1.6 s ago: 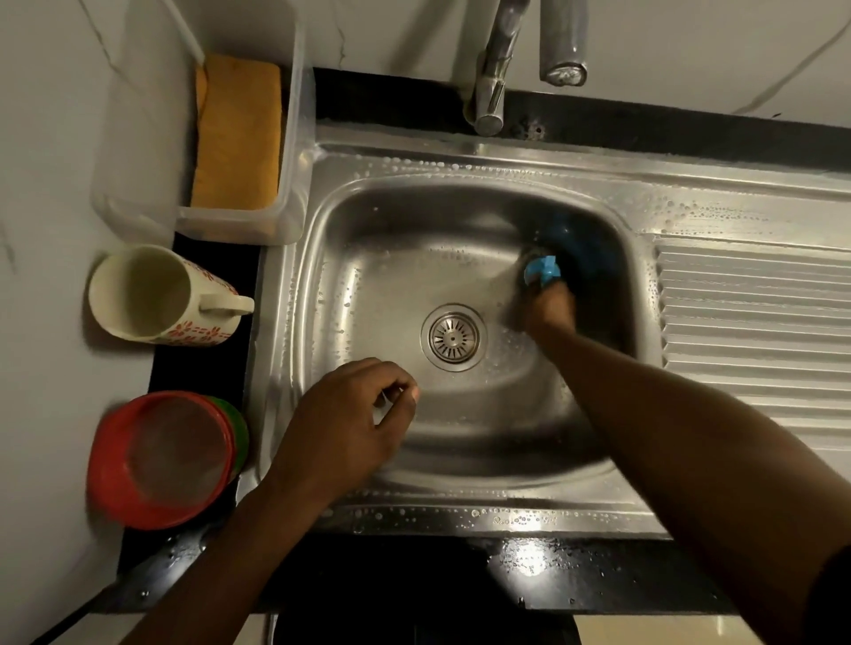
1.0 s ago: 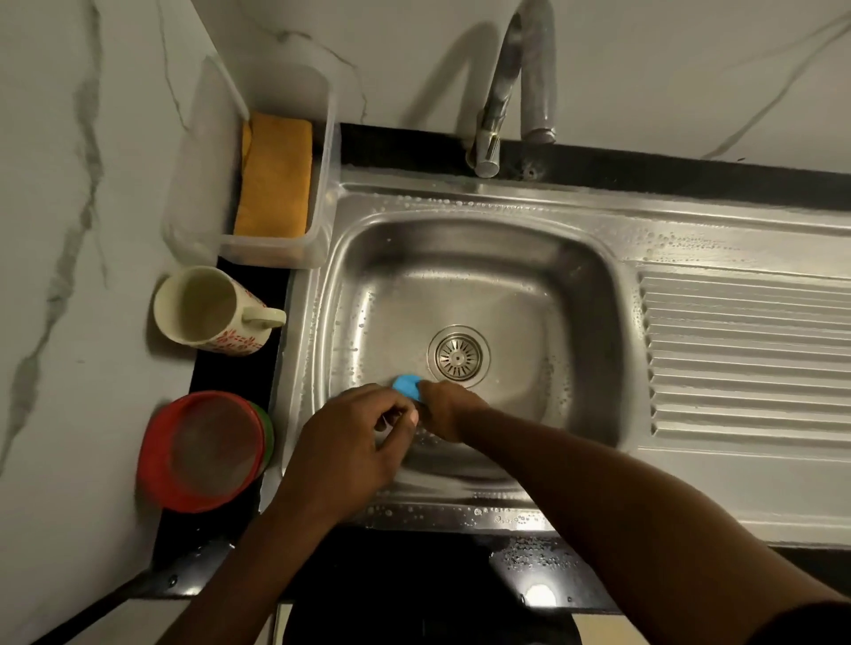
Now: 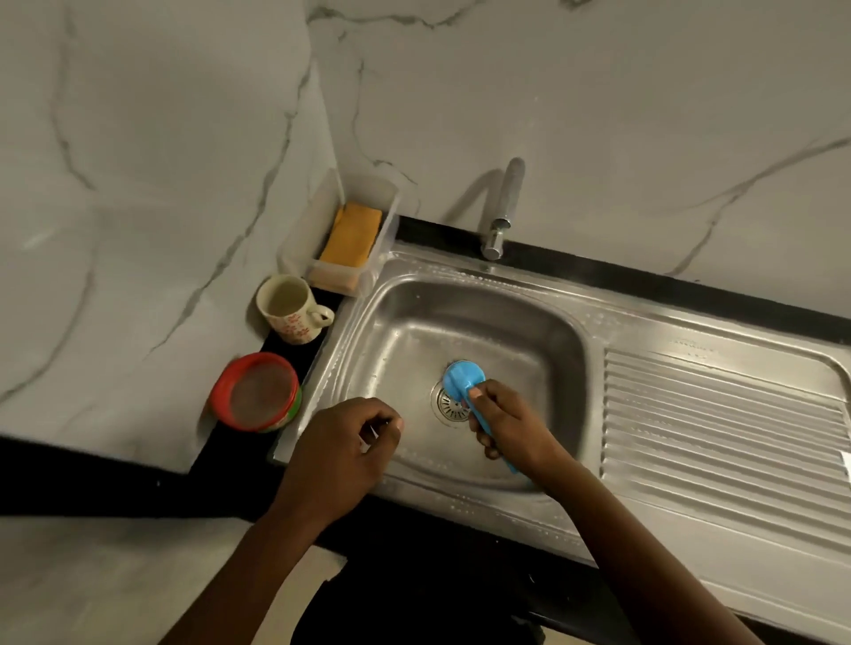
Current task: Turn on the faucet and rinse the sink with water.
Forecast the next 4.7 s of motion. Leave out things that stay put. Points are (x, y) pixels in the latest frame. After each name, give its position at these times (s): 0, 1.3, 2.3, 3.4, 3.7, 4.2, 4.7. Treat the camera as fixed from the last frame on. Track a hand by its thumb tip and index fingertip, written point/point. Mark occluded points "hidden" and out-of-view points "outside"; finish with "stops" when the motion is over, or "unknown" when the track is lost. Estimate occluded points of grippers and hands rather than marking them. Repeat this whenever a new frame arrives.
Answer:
blue scrub brush: (476, 402) (208, 451) (265, 472) stops
cream mug with red flowers: (291, 310) (291, 310) (291, 310) (291, 309) (345, 329) (484, 318) (494, 302)
left hand: (396, 424)/(400, 429) (252, 472)/(256, 470) (335, 440)/(336, 440) (295, 370)/(296, 368) (332, 341)/(333, 345) (449, 278)/(460, 269) (474, 262)/(498, 233)
right hand: (472, 389)/(465, 406) (229, 482)/(232, 473) (364, 396)/(354, 395) (299, 297)/(317, 325) (365, 325)/(380, 355) (507, 318)/(495, 348) (514, 295)/(511, 334)

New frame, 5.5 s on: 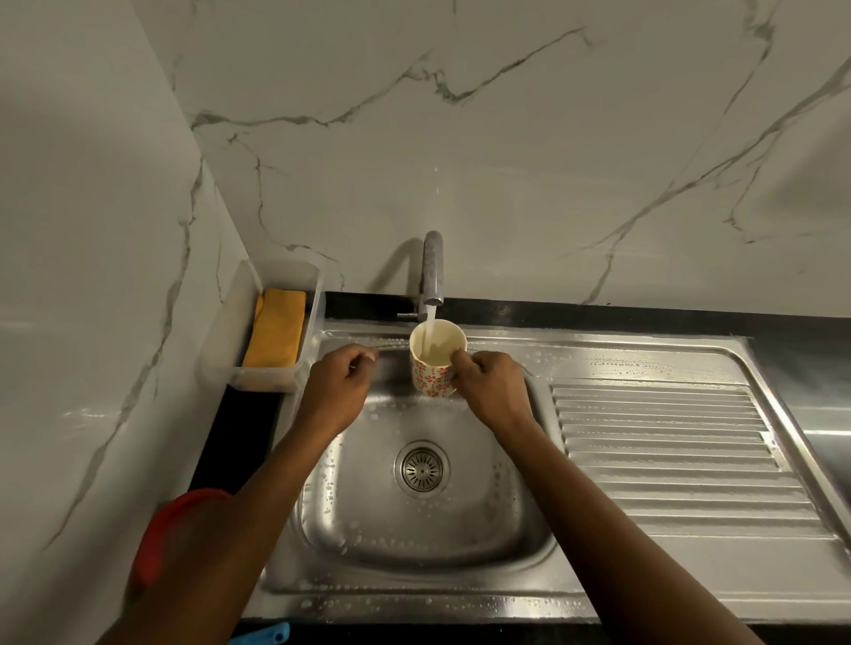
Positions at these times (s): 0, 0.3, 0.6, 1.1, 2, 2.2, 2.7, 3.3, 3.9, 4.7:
cream mug with red flowers: (436, 356) (436, 355) (436, 355) (430, 353) (428, 355) (429, 355) (426, 354) (455, 485) (458, 569) (476, 578)
left hand: (366, 354)/(378, 357) (383, 370)/(396, 374) (391, 375)/(403, 384) (396, 386)/(407, 395) (391, 391)/(401, 398) (386, 392)/(397, 398) (374, 400)/(383, 416) (371, 546)/(379, 542) outside/(418, 596) (450, 642)/(408, 578)
right hand: (456, 350)/(457, 384) (459, 345)/(456, 377) (458, 342)/(453, 376) (452, 337)/(450, 368) (450, 338)/(447, 366) (451, 339)/(447, 366) (449, 338)/(446, 365) (475, 458)/(482, 492) (456, 541)/(481, 540) (473, 543)/(496, 535)

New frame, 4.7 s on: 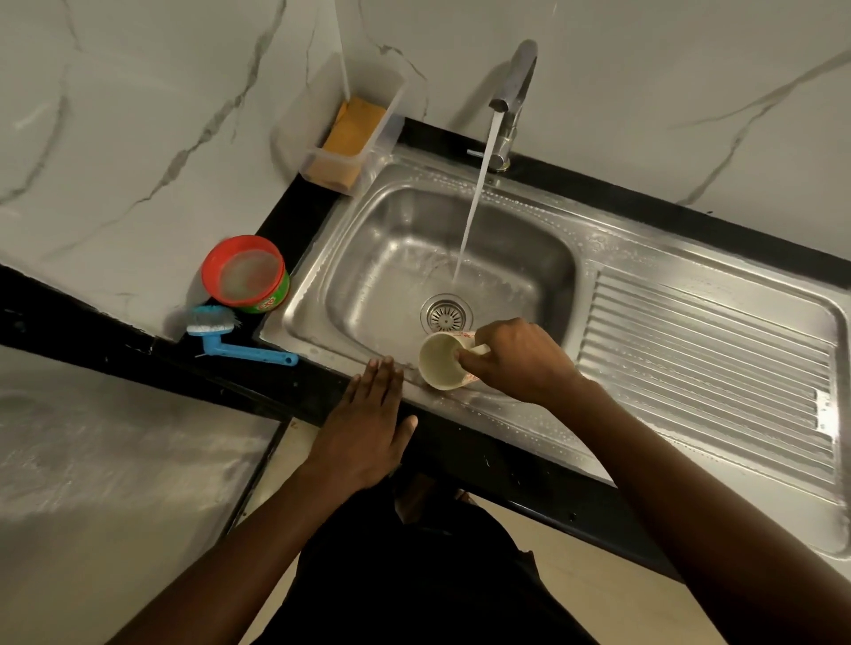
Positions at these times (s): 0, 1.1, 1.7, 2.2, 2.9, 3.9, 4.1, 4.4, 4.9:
cream mug with red flowers: (449, 360) (532, 373) (598, 378) (618, 431) (648, 450) (733, 486) (772, 491) outside outside
left hand: (415, 414)/(398, 363) (505, 461)/(497, 401) (502, 447)/(492, 392) (551, 489)/(557, 428) (550, 471)/(553, 412) (636, 526)/(650, 468) (662, 518)/(666, 460) (701, 538)/(695, 471) (731, 550)/(721, 481)
right hand: (460, 347)/(483, 355) (536, 363)/(546, 345) (619, 362)/(646, 388) (630, 418)/(675, 443) (664, 443)/(698, 468) (757, 480)/(784, 512) (788, 484)/(837, 531) outside outside

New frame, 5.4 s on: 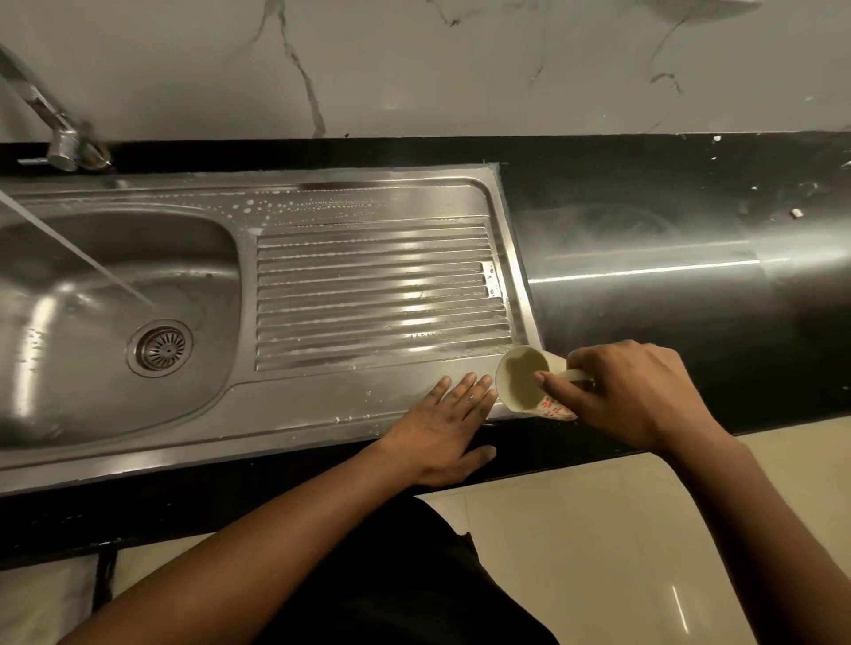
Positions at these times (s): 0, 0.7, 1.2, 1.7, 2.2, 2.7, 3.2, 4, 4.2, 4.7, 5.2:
cream mug with red flowers: (536, 382) (572, 382) (561, 364) (540, 349) (512, 354) (443, 357) (501, 369) (448, 367) (491, 357) (421, 344) (515, 342)
left hand: (495, 448)/(492, 389) (540, 417)/(539, 368) (537, 377)/(527, 331) (524, 383)/(514, 349) (467, 394)/(439, 345) (385, 405)/(360, 358) (467, 417)/(452, 364) (395, 450)/(390, 397) (439, 411)/(432, 364) (351, 389)/(305, 347) (476, 369)/(462, 323)
right hand: (542, 373)/(576, 391) (579, 355)/(597, 386) (578, 333)/(578, 363) (557, 325)/(553, 352) (525, 336)/(526, 353) (450, 342)/(464, 357) (509, 353)/(529, 365) (460, 348)/(477, 361) (498, 340)/(514, 353) (424, 326)/(449, 346) (523, 320)/(526, 341)

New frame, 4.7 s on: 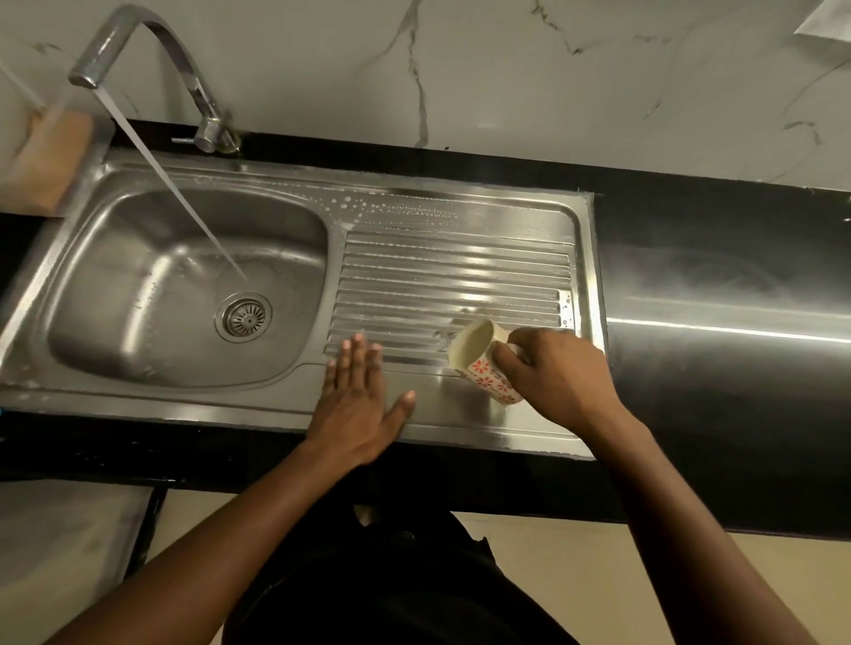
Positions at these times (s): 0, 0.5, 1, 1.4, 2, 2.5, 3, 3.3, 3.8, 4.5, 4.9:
cream mug with red flowers: (488, 360) (586, 378) (536, 361) (590, 369) (588, 371) (546, 336) (568, 357) (545, 357) (524, 356) (286, 262) (136, 191)
left hand: (409, 390)/(373, 342) (536, 398)/(528, 348) (496, 372)/(472, 323) (565, 377)/(567, 330) (561, 366)/(559, 319) (470, 330)/(447, 292) (519, 355)/(509, 310) (402, 334)/(381, 298) (441, 341)/(426, 299) (234, 291)/(237, 279) (87, 213)/(117, 246)
right hand: (496, 344)/(516, 368) (599, 358)/(598, 379) (546, 340)/(549, 368) (604, 334)/(603, 366) (594, 335)/(603, 366) (558, 320)/(571, 348) (583, 339)/(576, 360) (564, 338)/(556, 361) (541, 338)/(533, 356) (311, 258)/(303, 289) (154, 187)/(154, 209)

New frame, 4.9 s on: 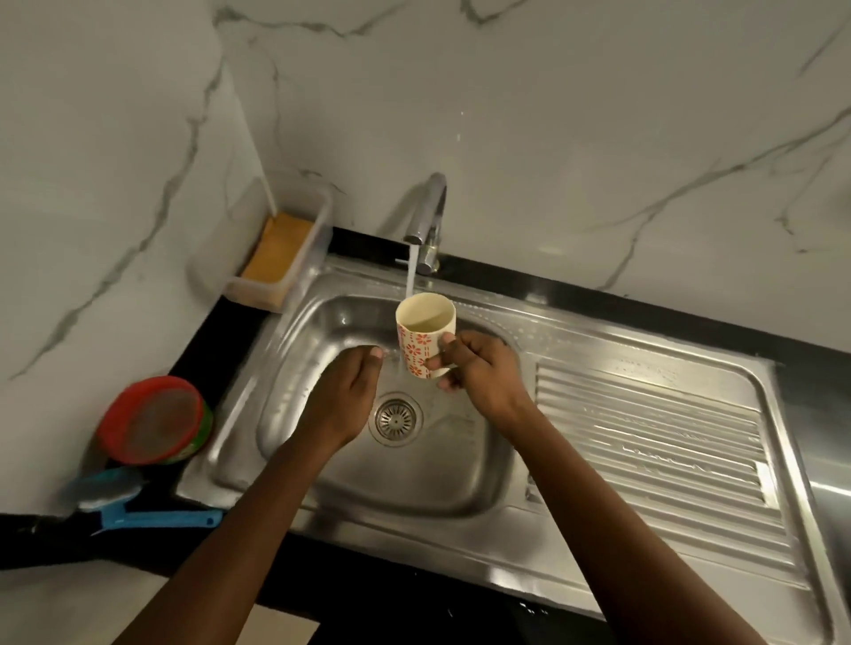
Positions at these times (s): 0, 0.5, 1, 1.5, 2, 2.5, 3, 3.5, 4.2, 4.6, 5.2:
cream mug with red flowers: (427, 334) (402, 293) (407, 287) (410, 289) (412, 291) (412, 290) (413, 288) (413, 288) (504, 353) (710, 473) (815, 501)
left hand: (375, 346)/(379, 373) (349, 334)/(354, 357) (356, 323)/(361, 349) (358, 322)/(365, 348) (360, 324)/(365, 350) (357, 324)/(359, 353) (361, 329)/(363, 356) (364, 330)/(364, 362) (438, 369)/(446, 380) (619, 451)/(620, 429) (740, 509)/(738, 473)
right hand: (447, 335)/(435, 351) (425, 303)/(410, 306) (432, 298)/(416, 299) (435, 299)/(419, 302) (436, 301)/(420, 302) (437, 301)/(421, 302) (439, 300)/(421, 303) (440, 298)/(422, 300) (538, 378)/(512, 381) (753, 504)/(712, 508) outside/(821, 523)

